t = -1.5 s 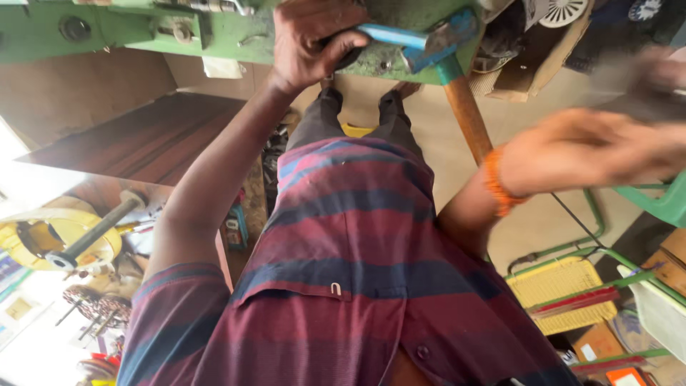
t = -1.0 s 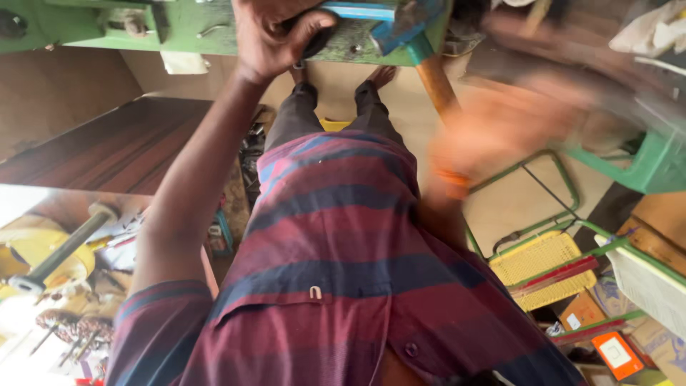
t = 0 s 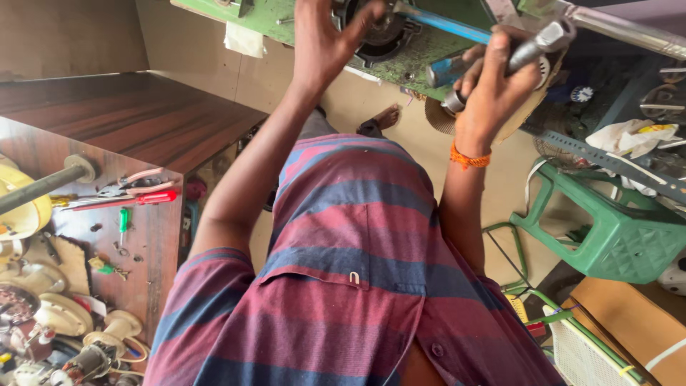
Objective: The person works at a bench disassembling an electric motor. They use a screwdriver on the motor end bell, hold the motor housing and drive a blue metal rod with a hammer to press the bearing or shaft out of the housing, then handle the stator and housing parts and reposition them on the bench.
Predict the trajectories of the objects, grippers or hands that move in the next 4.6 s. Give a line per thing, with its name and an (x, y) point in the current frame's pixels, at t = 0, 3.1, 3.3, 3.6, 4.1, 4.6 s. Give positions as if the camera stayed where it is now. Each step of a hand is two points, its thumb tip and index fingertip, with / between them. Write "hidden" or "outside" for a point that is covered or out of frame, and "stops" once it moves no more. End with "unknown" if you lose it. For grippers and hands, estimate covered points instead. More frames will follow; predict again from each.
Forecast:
blue metal rod (chisel): (450, 26) (424, 70) (423, 70) (421, 73) (415, 87) (398, 84)
thick hollow steel shaft: (512, 63) (485, 109) (481, 103) (474, 106) (511, 161) (551, 220)
gray metal motor housing: (375, 24) hidden (393, 46) (387, 54) (365, 68) (367, 60)
right hand: (497, 37)/(491, 37) (454, 90)/(460, 93) (450, 89)/(459, 92) (442, 98)/(452, 100) (617, 275)/(631, 246) (519, 213)/(559, 214)

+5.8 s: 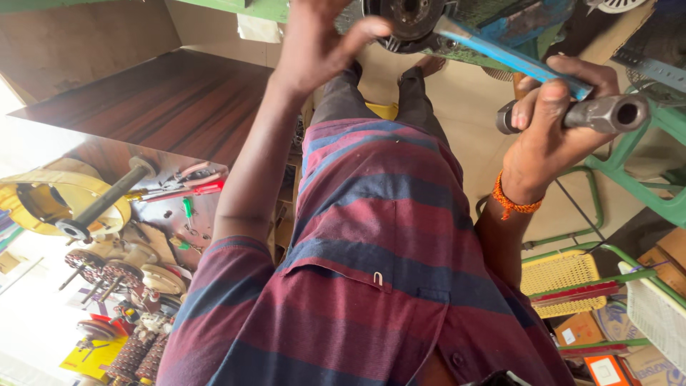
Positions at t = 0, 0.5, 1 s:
blue metal rod (chisel): (509, 59) (470, 26) (557, 37)
thick hollow steel shaft: (573, 115) (545, 60) (646, 75)
gray metal motor housing: hidden (405, 7) outside
right hand: (552, 78)/(559, 70) (498, 27)/(508, 18) (617, 42)/(622, 44)

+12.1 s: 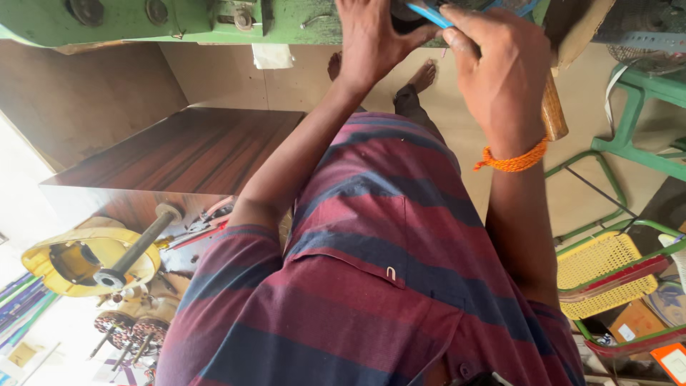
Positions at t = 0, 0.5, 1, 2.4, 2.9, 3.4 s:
blue metal rod (chisel): (431, 14) (434, 33) (418, 17) (436, 52) (426, 41) hidden
thick hollow steel shaft: hidden hidden hidden (574, 210) (568, 191) (551, 145)
gray metal motor housing: hidden (403, 23) (391, 30) (386, 23) (376, 21) (391, 26)
right hand: (449, 37)/(447, 12) (448, 27)/(448, 15) (439, 23)/(447, 20) (544, 201)/(575, 188) (552, 200)/(576, 194) (527, 137)/(552, 122)

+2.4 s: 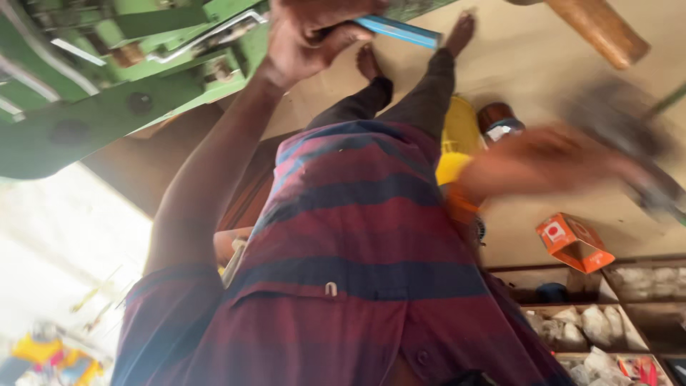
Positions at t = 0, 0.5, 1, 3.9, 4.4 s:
blue metal rod (chisel): (392, 29) (387, 19) hidden outside outside
thick hollow steel shaft: (627, 150) (626, 123) (565, 80) hidden outside
gray metal motor housing: (327, 27) (327, 25) (342, 23) (336, 27) (326, 33)
left hand: (370, 34)/(373, 4) (359, 22)/(359, 7) unknown
right hand: (580, 149)/(625, 121) (602, 142)/(644, 123) (529, 81)/(561, 50) outside outside

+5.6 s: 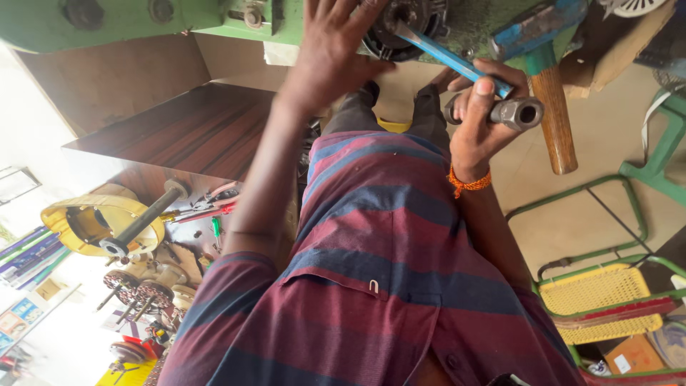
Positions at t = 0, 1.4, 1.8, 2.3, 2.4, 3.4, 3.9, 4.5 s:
blue metal rod (chisel): (452, 59) (510, 41) (524, 73) (490, 15) outside hidden hidden hidden
thick hollow steel shaft: (498, 112) (551, 107) (587, 113) (565, 23) outside outside hidden hidden
gray metal motor housing: (402, 24) hidden (393, 38) (339, 40) (367, 42) (322, 98) (320, 91) (278, 104)
right hand: (485, 81)/(488, 68) (560, 66)/(556, 59) (587, 68)/(581, 79) outside outside outside outside (525, 27)/(526, 19)

